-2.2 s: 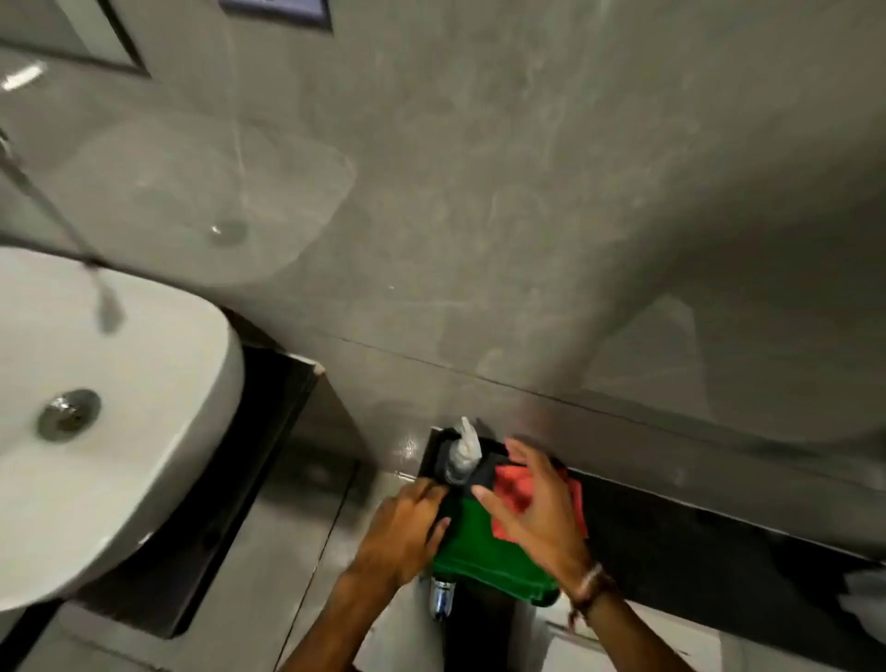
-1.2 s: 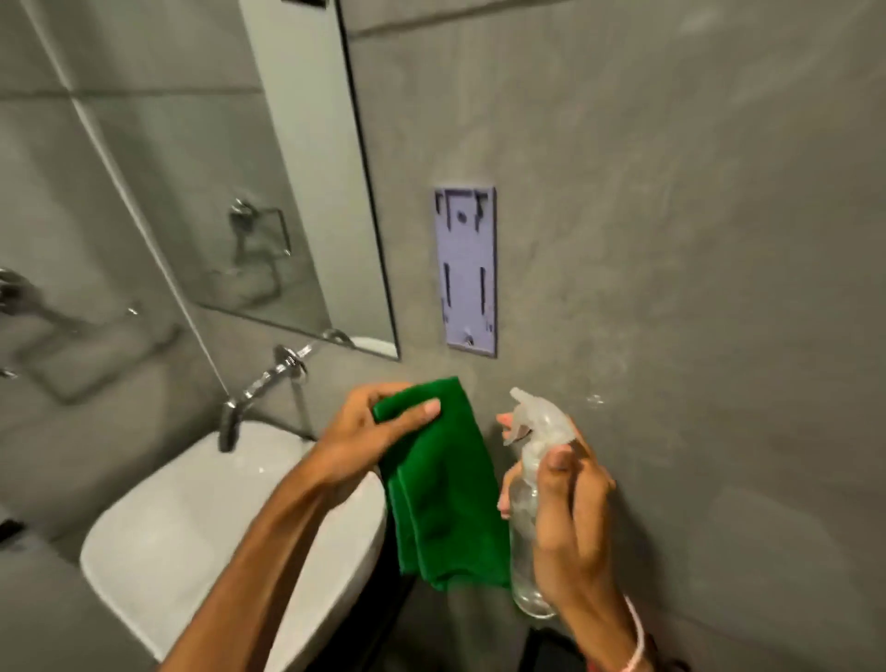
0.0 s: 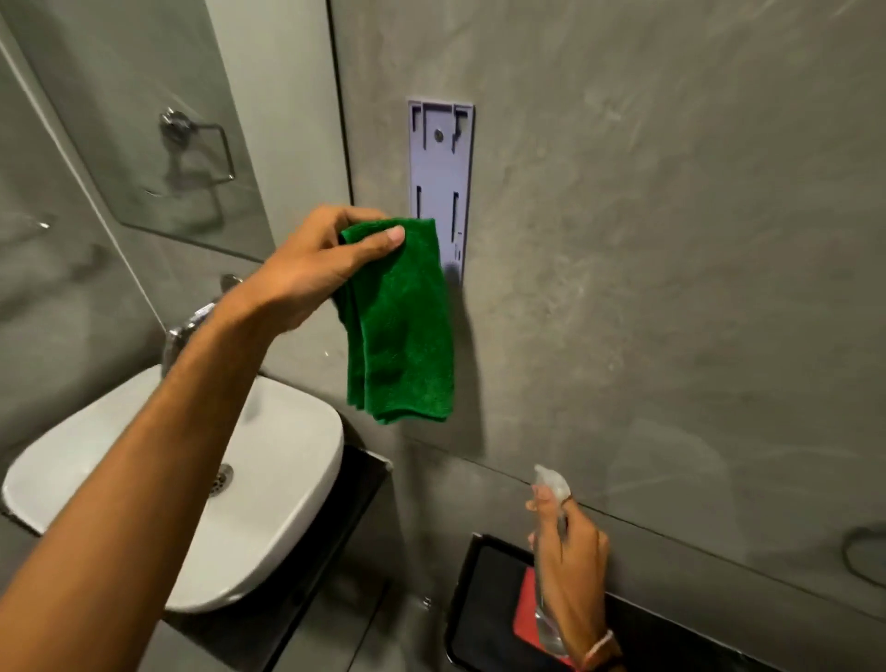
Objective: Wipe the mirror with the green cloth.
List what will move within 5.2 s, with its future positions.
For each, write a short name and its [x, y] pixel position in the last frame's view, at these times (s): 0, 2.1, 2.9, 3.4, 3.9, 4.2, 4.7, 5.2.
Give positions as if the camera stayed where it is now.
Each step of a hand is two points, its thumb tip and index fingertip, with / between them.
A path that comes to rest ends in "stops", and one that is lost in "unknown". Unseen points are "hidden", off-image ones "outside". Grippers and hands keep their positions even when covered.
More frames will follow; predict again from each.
clear spray bottle: [547, 561] hidden hidden hidden hidden hidden hidden [507, 546]
green cloth: [399, 321] outside [160, 212] outside [311, 188] outside outside [648, 423]
left hand: [397, 235]/[405, 254] outside [169, 204]/[139, 211] outside [340, 195]/[283, 168] outside outside [552, 416]/[557, 371]
right hand: [543, 492]/[531, 465] outside unknown

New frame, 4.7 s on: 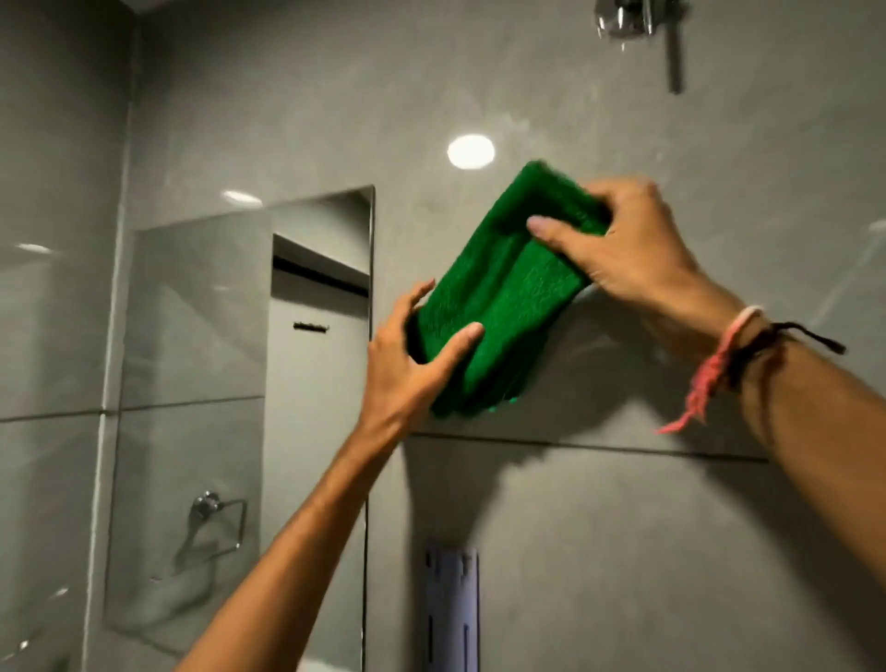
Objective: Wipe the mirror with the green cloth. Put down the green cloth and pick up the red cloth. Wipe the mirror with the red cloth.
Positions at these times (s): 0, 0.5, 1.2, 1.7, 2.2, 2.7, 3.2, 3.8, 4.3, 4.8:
green cloth: [505, 291] outside outside stops
red cloth: hidden outside outside outside outside outside [338, 229] [207, 266] [218, 624] [337, 292]
left hand: [476, 330]/[447, 290] outside outside outside outside [293, 661]/[355, 607] [354, 218]/[314, 173] [206, 265]/[187, 236] [211, 614]/[173, 604] [380, 309]/[379, 257]
right hand: [526, 219]/[546, 241] outside outside outside outside [394, 638]/[406, 524] [398, 315]/[411, 243] [376, 298]/[383, 234] [375, 305]/[382, 246] [412, 332]/[424, 265]

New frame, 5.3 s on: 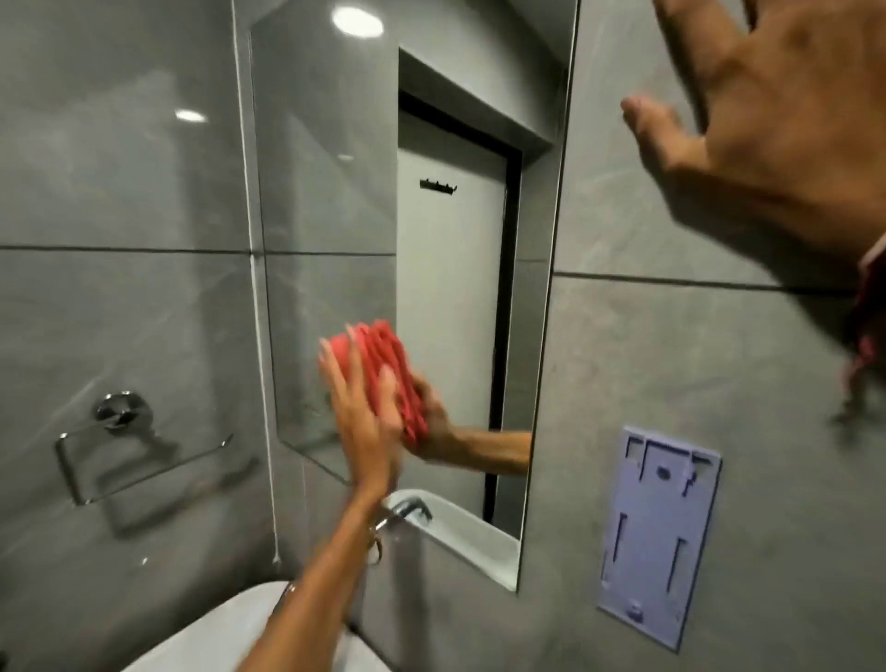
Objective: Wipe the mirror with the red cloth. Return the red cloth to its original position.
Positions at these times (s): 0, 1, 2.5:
red cloth: [377, 374] outside outside
left hand: [386, 372]/[348, 337] outside outside
right hand: [633, 107]/outside outside outside

